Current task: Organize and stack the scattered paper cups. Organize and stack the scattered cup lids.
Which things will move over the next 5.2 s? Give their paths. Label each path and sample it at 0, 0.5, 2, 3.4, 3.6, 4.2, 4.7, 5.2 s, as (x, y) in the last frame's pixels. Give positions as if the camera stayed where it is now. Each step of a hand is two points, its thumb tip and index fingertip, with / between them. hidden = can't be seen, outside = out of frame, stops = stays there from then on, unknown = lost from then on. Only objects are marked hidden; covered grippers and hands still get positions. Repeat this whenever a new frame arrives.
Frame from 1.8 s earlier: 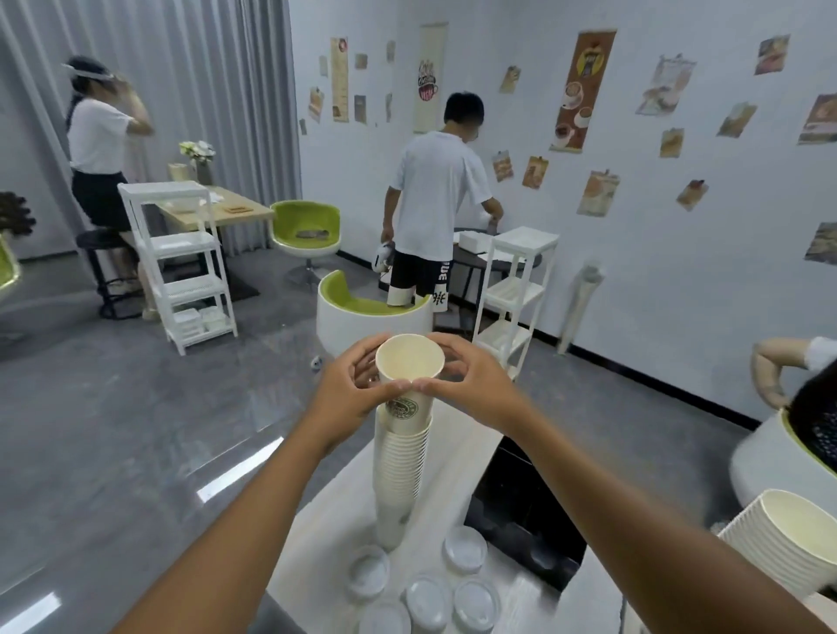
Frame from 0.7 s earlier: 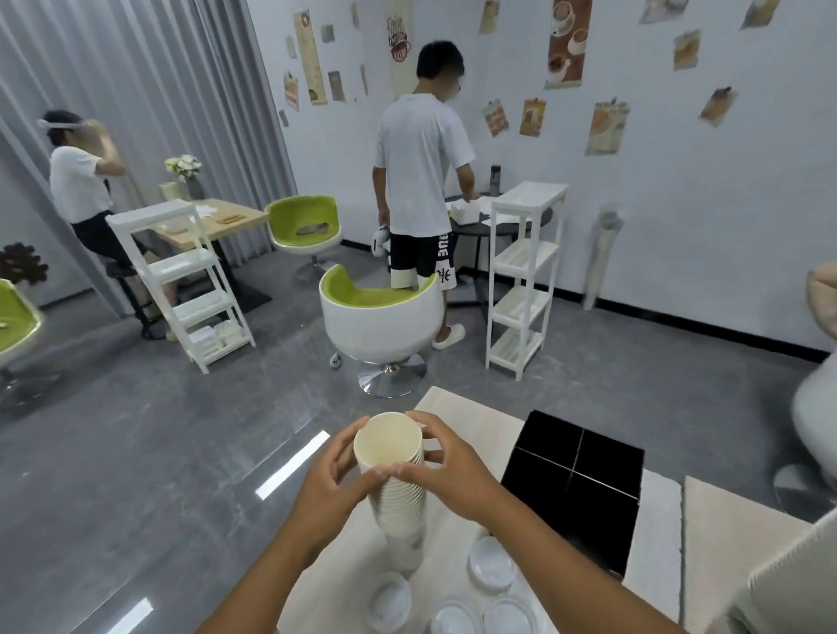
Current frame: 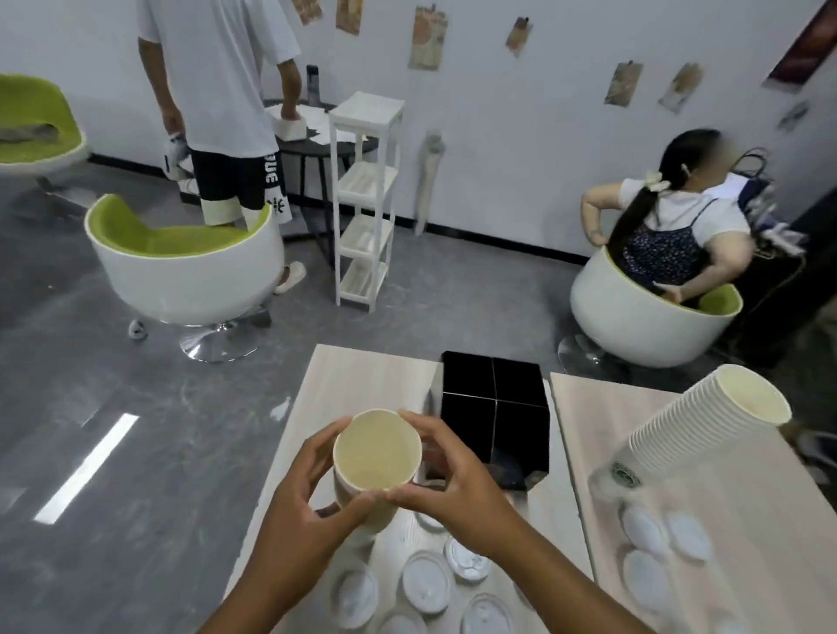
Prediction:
stack of paper cups: (374, 471) (477, 367) (489, 338) stops
stack of wide paper cups: (693, 429) (693, 429) (693, 429) (734, 371) (700, 295) (568, 323) (548, 340) (542, 341)
left hand: (388, 505)/(355, 426) (509, 368)/(477, 278) (511, 329)/(486, 263) (758, 357)/(728, 295) (738, 272)/(698, 209) (598, 307)/(563, 264) (577, 334)/(545, 290) (572, 345)/(550, 288)
right hand: (384, 496)/(397, 418) (500, 369)/(529, 300) (528, 339)/(557, 284) (755, 362)/(778, 306) (735, 284)/(756, 228) (593, 313)/(603, 267) (572, 335)/(583, 293) (577, 374)/(593, 325)

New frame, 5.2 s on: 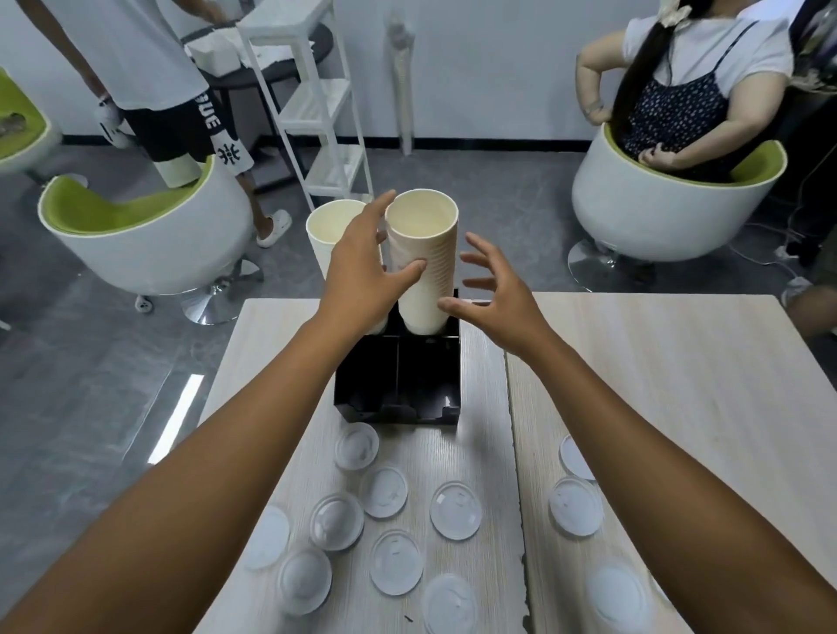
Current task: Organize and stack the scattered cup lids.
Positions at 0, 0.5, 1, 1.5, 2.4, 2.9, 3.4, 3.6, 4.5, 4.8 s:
white plastic cup lid: (303, 580) (303, 580) (303, 580) (303, 580) (239, 540) (222, 537) (222, 537) (222, 537) hidden hidden
white plastic cup lid: (336, 522) (336, 522) (336, 522) (336, 522) (336, 522) (336, 522) (332, 515) (313, 514) (257, 533) (255, 534)
left hand: (426, 265)/(391, 197) (298, 520)/(263, 458) (213, 626)/(185, 569) (268, 607)/(262, 578) (228, 544)/(227, 532) (260, 537)/(252, 506) (321, 544)/(321, 491) (304, 548)/(296, 494) (251, 570)/(241, 519) (240, 559)/(229, 499)
right hand: (439, 300)/(469, 234) (371, 495)/(381, 422) (278, 584)/(287, 523) (322, 596)/(330, 555) (285, 535)/(281, 527) (330, 538)/(342, 513) (340, 530)/(358, 500) (331, 526)/(341, 498) (284, 535)/(285, 515) (293, 529)/(303, 501)

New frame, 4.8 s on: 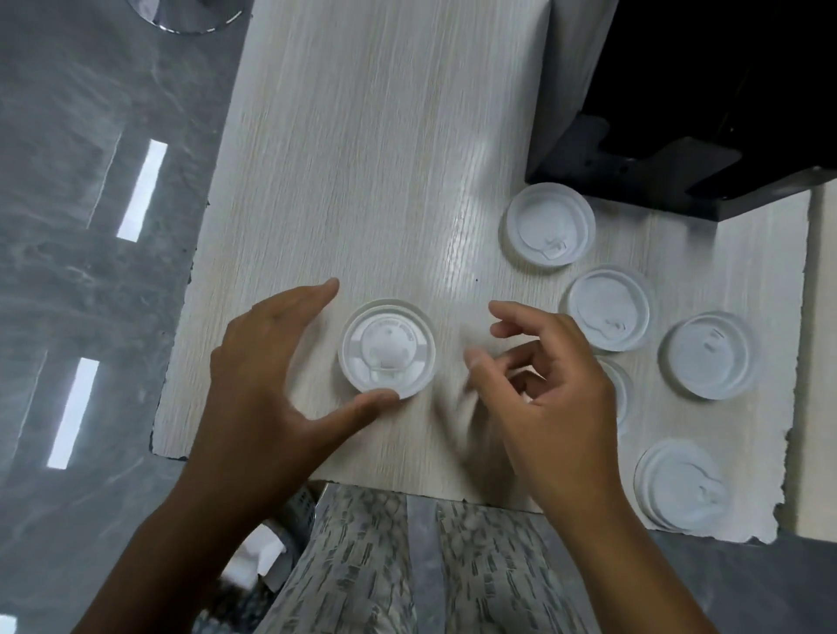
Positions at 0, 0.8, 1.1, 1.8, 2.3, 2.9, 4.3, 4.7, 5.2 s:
white plastic cup lid: (549, 225) (544, 226) (510, 224) (388, 352) (387, 351) (387, 351) hidden hidden hidden
white plastic cup lid: (617, 395) (617, 395) (617, 395) (617, 395) (617, 395) (617, 395) (389, 353) (394, 345) (394, 345)
left hand: (391, 399)/(336, 283) (510, 265)/(528, 173) (497, 273)/(493, 186) (374, 413)/(362, 311) (387, 427)/(360, 286) (576, 465)/(579, 356) (386, 407)/(343, 311) (468, 378)/(405, 233) (594, 346)/(589, 239)
right hand: (472, 355)/(491, 309) (531, 264)/(582, 203) (504, 267)/(544, 210) (388, 404)/(425, 323) (434, 427)/(475, 311) (613, 461)/(645, 367) (405, 410)/(422, 312) (530, 373)/(556, 265) (612, 355)/(639, 262)

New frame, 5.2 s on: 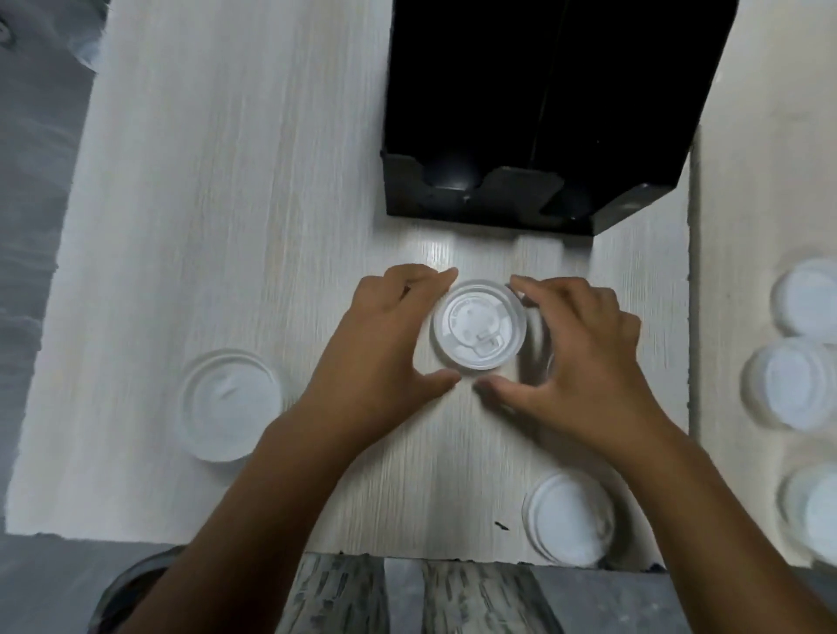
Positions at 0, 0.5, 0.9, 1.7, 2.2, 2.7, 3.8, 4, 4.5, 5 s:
white plastic cup lid: (479, 324) (424, 351) (198, 418) (235, 414) (235, 414) (235, 414) hidden hidden hidden hidden
white plastic cup lid: (591, 376) (591, 376) (591, 376) (591, 376) (591, 376) (564, 368) (239, 404) (235, 405) (221, 403) (221, 403)
left hand: (466, 376)/(452, 265) (428, 420)/(408, 300) (189, 513)/(174, 371) (260, 496)/(244, 341) (555, 439)/(572, 331) (566, 425)/(560, 328) (224, 477)/(210, 360) (214, 483)/(206, 356) (394, 534)/(392, 377) (583, 570)/(568, 439)
right hand: (478, 386)/(511, 283) (420, 417)/(445, 287) (194, 499)/(220, 351) (269, 483)/(307, 332) (585, 437)/(630, 342) (562, 422)/(599, 333) (234, 468)/(257, 355) (230, 471)/(249, 350) (420, 502)/(428, 382) (573, 557)/(587, 442)

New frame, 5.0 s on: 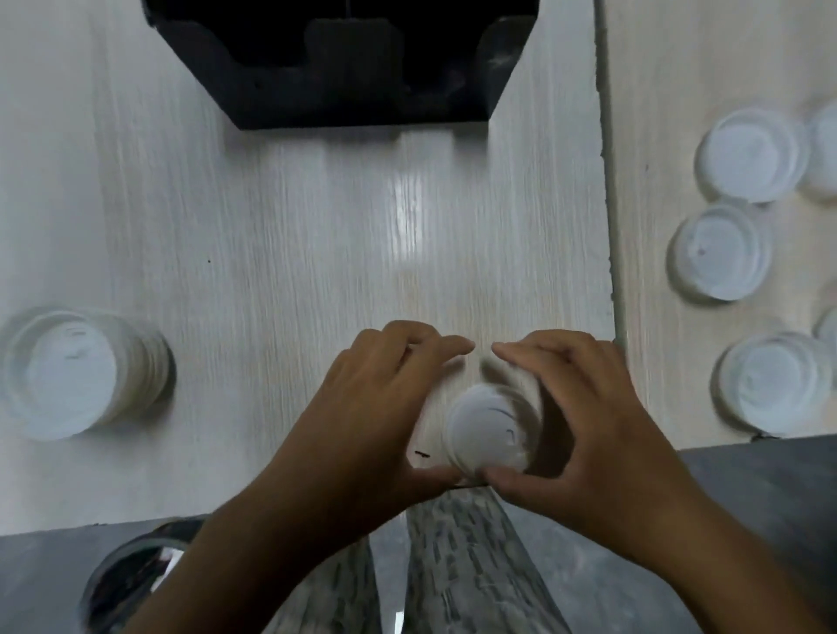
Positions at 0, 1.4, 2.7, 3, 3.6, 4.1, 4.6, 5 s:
white plastic cup lid: (492, 430) (361, 311) (60, 364) (55, 370) stops
white plastic cup lid: (774, 382) (774, 382) (774, 382) (774, 382) (774, 382) (774, 382) (776, 365) (731, 257)
left hand: (484, 482)/(472, 350) (370, 398)/(347, 251) (51, 452)/(12, 311) (43, 475)/outside (530, 390)/(533, 268) (797, 414)/(807, 322) (799, 410)/(790, 309) (734, 301)/(736, 198)
right hand: (480, 471)/(494, 350) (352, 385)/(379, 244) (105, 426)/(80, 313) (101, 441)/(88, 300) (566, 392)/(606, 283) (810, 420)/(830, 339) (772, 405)/(818, 316) (709, 309)/(780, 210)

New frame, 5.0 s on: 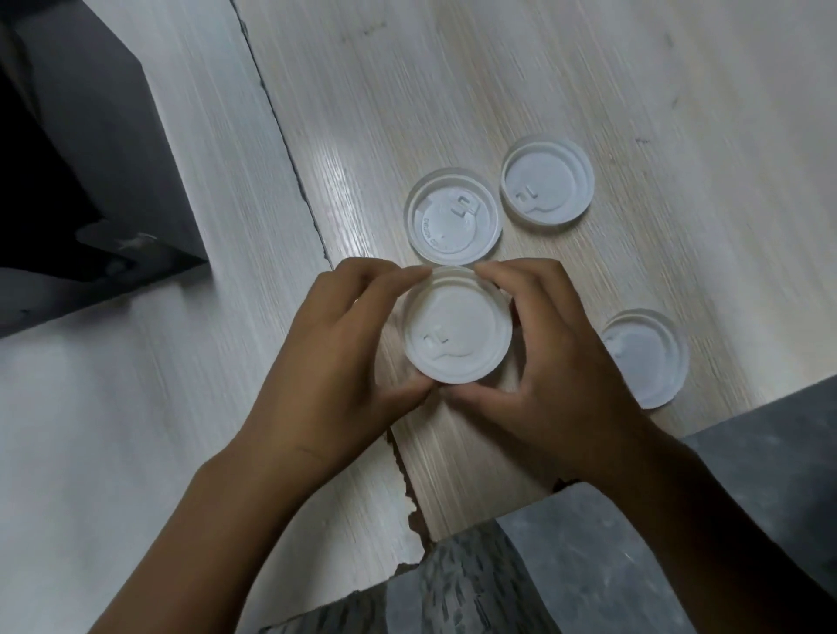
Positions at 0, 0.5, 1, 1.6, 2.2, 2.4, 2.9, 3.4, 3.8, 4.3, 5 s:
white plastic cup lid: (456, 325) (446, 328) (115, 393) outside outside outside outside (46, 426) (76, 415) (83, 410) (83, 410)
stack of white lids: outside outside outside outside outside outside outside (78, 424) (105, 413) stops
left hand: (443, 382)/(423, 280) (442, 396)/(420, 292) (51, 519)/(19, 370) outside outside outside outside outside (12, 497)/outside outside (452, 281)/(425, 179)
right hand: (438, 389)/(478, 274) (428, 390)/(470, 278) (118, 484)/(114, 323) outside outside outside outside (10, 523)/(22, 365) (31, 503)/(70, 352) (104, 487)/(98, 305) (468, 286)/(491, 181)

